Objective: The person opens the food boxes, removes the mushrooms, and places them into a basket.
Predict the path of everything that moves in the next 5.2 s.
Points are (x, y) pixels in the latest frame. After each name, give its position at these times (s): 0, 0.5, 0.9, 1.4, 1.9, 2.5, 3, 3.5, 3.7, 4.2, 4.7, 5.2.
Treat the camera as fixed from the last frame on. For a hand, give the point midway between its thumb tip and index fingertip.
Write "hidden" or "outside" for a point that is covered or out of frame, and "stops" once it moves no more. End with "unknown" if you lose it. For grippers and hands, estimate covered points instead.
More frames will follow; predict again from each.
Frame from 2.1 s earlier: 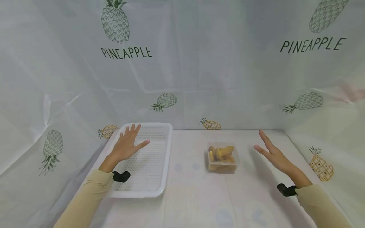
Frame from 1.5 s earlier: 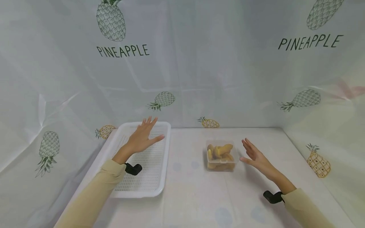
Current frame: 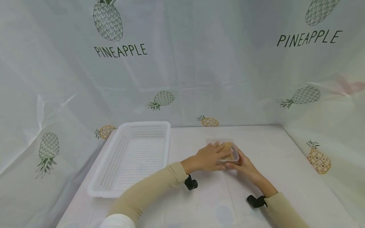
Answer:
clear plastic hinged box lid: (224, 149) (223, 149) (223, 149) (223, 149) (223, 149) (223, 149) (223, 148) (224, 143) (221, 137) (219, 131) (218, 128) (218, 128)
left hand: (232, 161) (233, 162) (233, 161) (234, 161) (233, 159) (234, 160) (234, 161) (231, 149) (229, 142) (221, 128) (214, 120) (210, 121)

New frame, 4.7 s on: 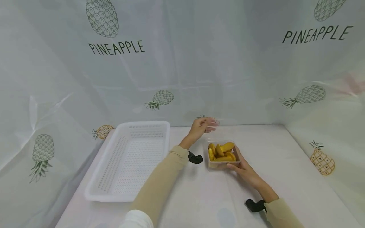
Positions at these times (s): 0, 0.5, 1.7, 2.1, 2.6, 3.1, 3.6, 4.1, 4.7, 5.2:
left hand: (215, 120) (211, 120) (206, 130) (206, 130) (206, 129) (204, 120) (214, 122) (226, 137) (230, 149) (229, 150)

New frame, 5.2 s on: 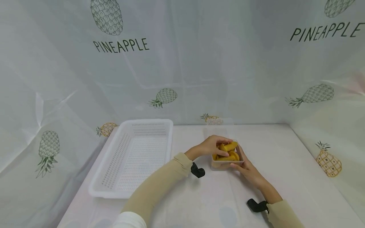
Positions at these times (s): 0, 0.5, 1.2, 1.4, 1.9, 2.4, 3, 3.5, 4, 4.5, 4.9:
yellow mushroom: (229, 147) (229, 146) (227, 136) (223, 132) (200, 123) (170, 118) (152, 122) (146, 131) (144, 153) stops
left hand: (233, 150) (234, 149) (230, 137) (225, 132) (200, 123) (171, 118) (153, 122) (147, 131) (143, 136) (147, 134) (157, 129)

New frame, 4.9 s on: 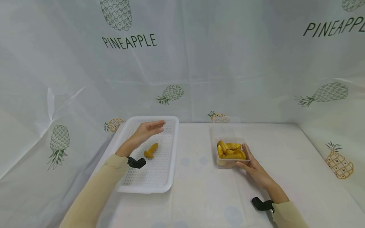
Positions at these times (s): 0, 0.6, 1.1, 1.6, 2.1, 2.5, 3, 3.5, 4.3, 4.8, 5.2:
left hand: (163, 126) (190, 123) (221, 131) (241, 146) (244, 152) (245, 157) stops

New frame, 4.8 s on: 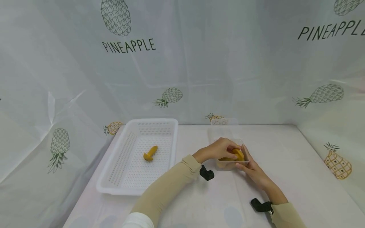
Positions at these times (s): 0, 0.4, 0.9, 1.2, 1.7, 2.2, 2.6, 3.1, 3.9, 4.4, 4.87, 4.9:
yellow mushroom: (238, 155) (238, 155) (238, 154) (237, 150) (225, 137) (192, 130) (173, 127) (163, 135) (163, 148) stops
left hand: (242, 155) (242, 156) (243, 156) (242, 150) (229, 137) (198, 126) (177, 124) (166, 131) (167, 146) (162, 144) (166, 133) (167, 132)

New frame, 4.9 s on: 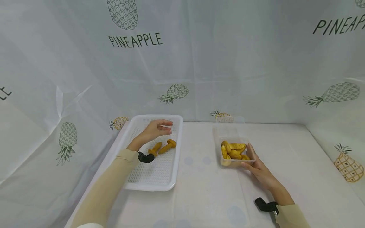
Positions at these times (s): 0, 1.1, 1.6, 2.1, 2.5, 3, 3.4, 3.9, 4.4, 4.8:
left hand: (172, 129) (225, 140) (230, 149) (230, 152) (230, 152) (229, 153) (230, 153) (232, 153) stops

